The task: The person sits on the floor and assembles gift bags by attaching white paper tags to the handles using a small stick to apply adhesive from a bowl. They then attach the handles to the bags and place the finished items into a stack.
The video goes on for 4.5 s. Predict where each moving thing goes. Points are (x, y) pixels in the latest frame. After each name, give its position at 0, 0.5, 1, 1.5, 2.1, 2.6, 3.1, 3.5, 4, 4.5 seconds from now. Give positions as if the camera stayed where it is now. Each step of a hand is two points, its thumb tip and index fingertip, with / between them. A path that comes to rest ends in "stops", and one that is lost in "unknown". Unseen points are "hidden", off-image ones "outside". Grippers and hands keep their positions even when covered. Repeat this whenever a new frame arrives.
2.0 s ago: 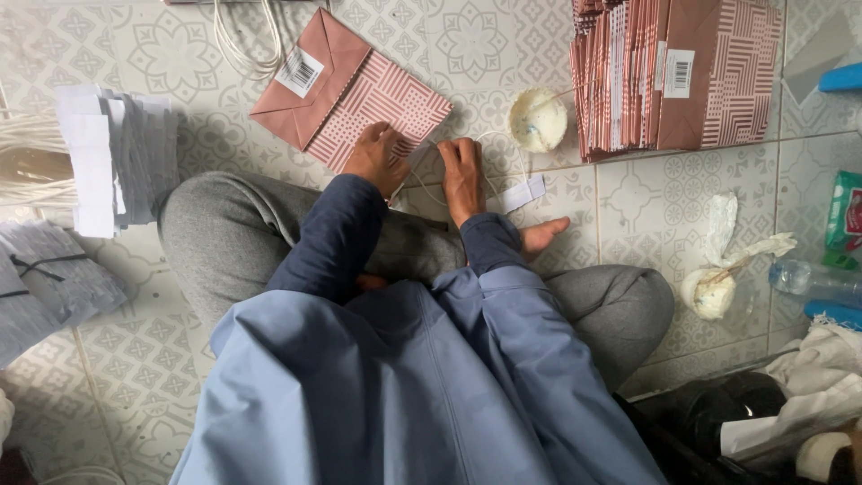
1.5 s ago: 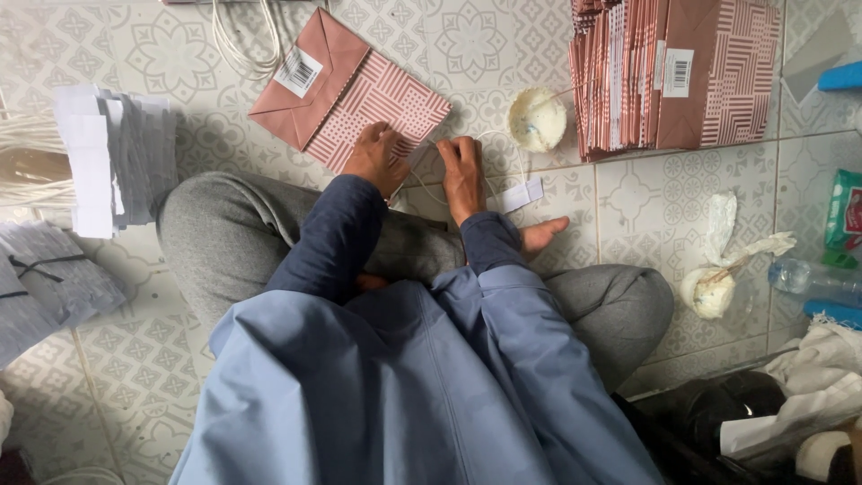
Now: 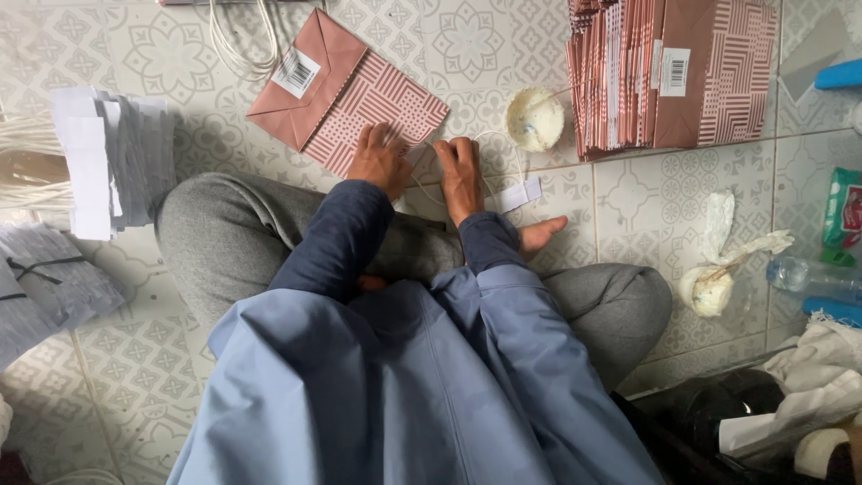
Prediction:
copper patterned paper gift bag: (346, 97) (346, 97) (347, 96) (347, 97) (349, 95) (349, 95) (349, 95) (350, 103) (357, 70) (393, 103)
white cord handle with paper tag: (513, 190) (513, 190) (513, 190) (513, 190) (513, 190) (513, 190) (513, 190) (513, 190) (513, 190) (489, 193)
left hand: (404, 166)/(400, 148) (403, 165)/(401, 146) (402, 168)/(398, 149) (400, 160)/(397, 147) (424, 129)/(418, 124) (431, 123)/(441, 87) (432, 120)/(439, 86) (425, 171)/(436, 144) (329, 129)/(347, 115) (364, 150)/(321, 105)
right hand: (449, 153)/(436, 153) (446, 151)/(436, 150) (448, 152)/(437, 153) (451, 153)/(438, 154) (452, 149)/(440, 152) (454, 145)/(441, 125) (438, 111)/(439, 85) (442, 113)/(445, 105) (420, 146)/(406, 131) (515, 167)/(527, 157)

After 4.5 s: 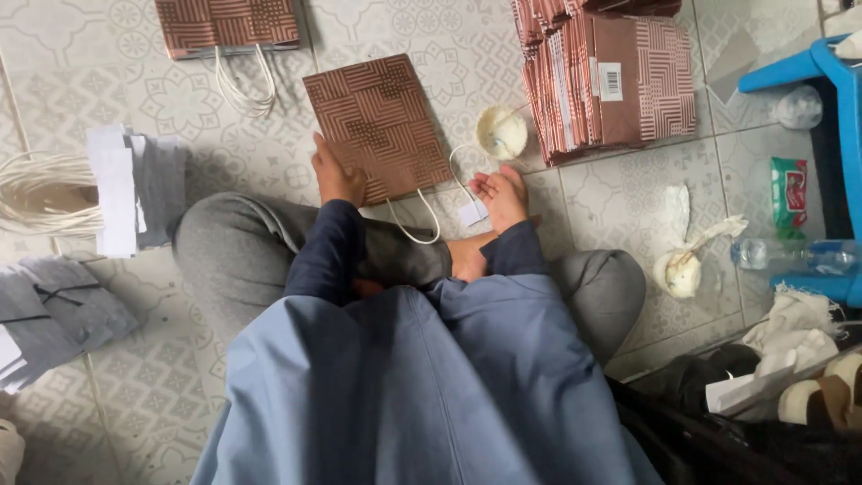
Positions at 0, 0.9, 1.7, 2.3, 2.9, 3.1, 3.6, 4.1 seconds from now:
copper patterned paper gift bag: (377, 129) (371, 104) stops
white cord handle with paper tag: (470, 202) (493, 218) (422, 161) (422, 164) (422, 168) stops
left hand: (355, 172)/(314, 134) (388, 167)/(389, 161) (388, 165)/(392, 158) (390, 167)/(391, 161) (390, 170)/(390, 164) stops
right hand: (490, 175)/(500, 166) (512, 218)/(516, 210) (440, 182)/(440, 174) (443, 179)/(440, 173) (441, 177)/(438, 173) (440, 177)/(437, 173) (446, 177)/(441, 176) (447, 174)/(441, 175)

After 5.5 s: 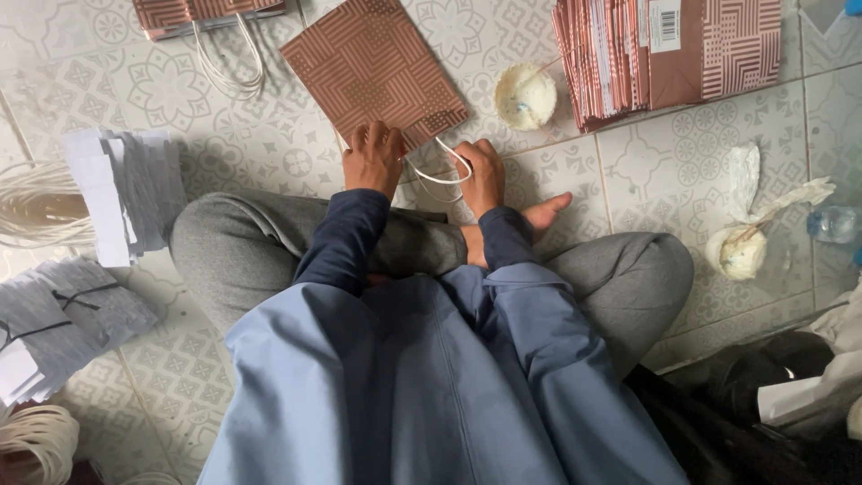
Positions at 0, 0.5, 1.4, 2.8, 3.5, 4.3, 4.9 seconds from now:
white cord handle with paper tag: (440, 162) (433, 146) (435, 149) (441, 162) stops

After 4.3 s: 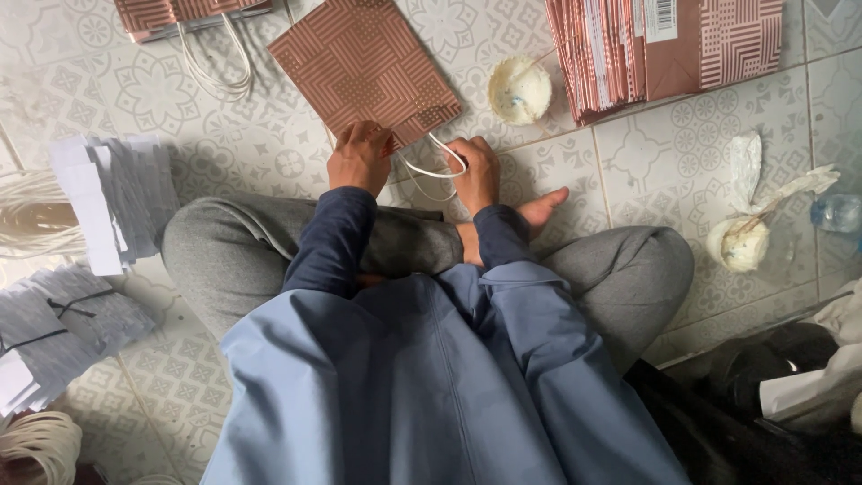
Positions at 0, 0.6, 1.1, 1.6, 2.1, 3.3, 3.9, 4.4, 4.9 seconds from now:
left hand: (381, 159)/(387, 138) (386, 162)/(387, 135) (385, 159)/(387, 135) (381, 163)/(385, 136) (381, 163)/(386, 135) (433, 108)/(440, 72) (432, 114)/(443, 75) (433, 104)/(438, 71) (453, 74)/(442, 34)
right hand: (449, 155)/(445, 153) (448, 155)/(445, 150) (448, 157)/(445, 152) (447, 156)/(444, 151) (449, 156)/(445, 151) (452, 152)/(446, 142) (433, 181)/(431, 173) (417, 193)/(418, 185) (424, 194)/(421, 182)

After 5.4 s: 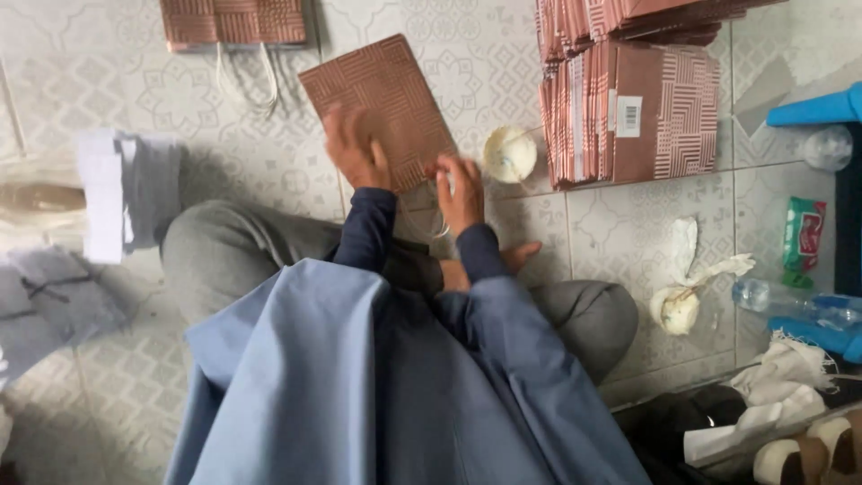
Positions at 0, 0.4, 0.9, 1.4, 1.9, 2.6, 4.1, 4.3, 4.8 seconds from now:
copper patterned paper gift bag: (381, 115) (386, 120) (367, 32) outside outside (232, 2) stops
white cord handle with paper tag: (426, 216) (425, 219) (380, 177) (264, 78) (259, 79) (249, 70) stops
copper patterned paper gift bag: (665, 112) (665, 112) (665, 112) (665, 112) (665, 112) (665, 112) (643, 105) (440, 113) (370, 147)
left hand: (372, 133)/(359, 102) (360, 182)/(333, 161) (318, 113)/(284, 74) (187, 16)/outside (173, 19)/outside (358, 156)/(373, 120) (520, 143)/(531, 90) (336, 148)/(335, 113) (311, 162)/(308, 157)
right hand: (438, 174)/(438, 159) (432, 153)/(448, 136) (417, 91)/(433, 69) outside (307, 36)/(319, 14) (431, 160)/(429, 139) (671, 190)/(709, 163) (506, 179)/(516, 156) (414, 201)/(436, 169)

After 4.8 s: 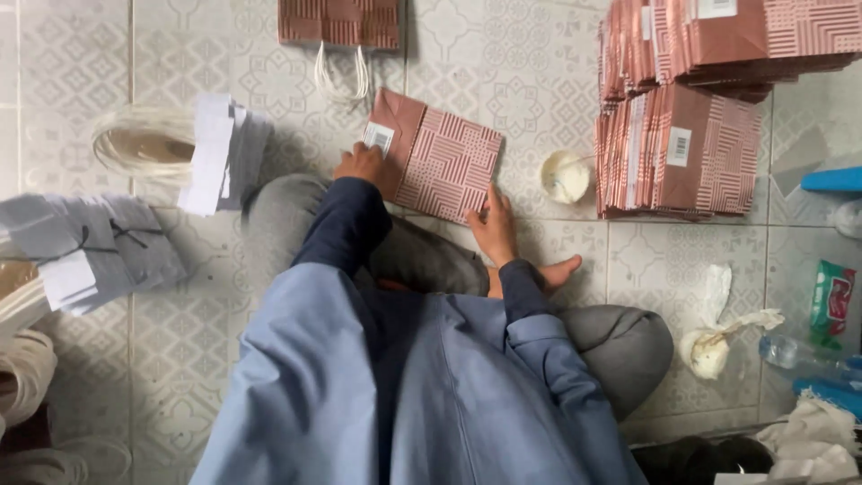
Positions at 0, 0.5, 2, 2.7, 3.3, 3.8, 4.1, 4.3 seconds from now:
white cord handle with paper tag: hidden hidden (185, 145) (172, 97) (456, 151) (463, 181) (444, 173) (466, 192)
white paper strip: hidden hidden (207, 146) (206, 115) (485, 171) (496, 187) (537, 185) (447, 155)
left hand: (376, 162)/(372, 158) (367, 136)/(368, 147) (223, 191)/(135, 176) (221, 190)/(186, 180) (450, 174)/(454, 162) (460, 186)/(467, 189) (443, 182)/(448, 182) (461, 183)/(461, 188)
right hand: (468, 211)/(492, 185) (398, 175)/(390, 146) (214, 113)/(217, 104) (218, 78)/(219, 57) (487, 190)/(494, 184) (495, 208)/(531, 178) (555, 188)/(556, 183) (472, 140)/(491, 123)

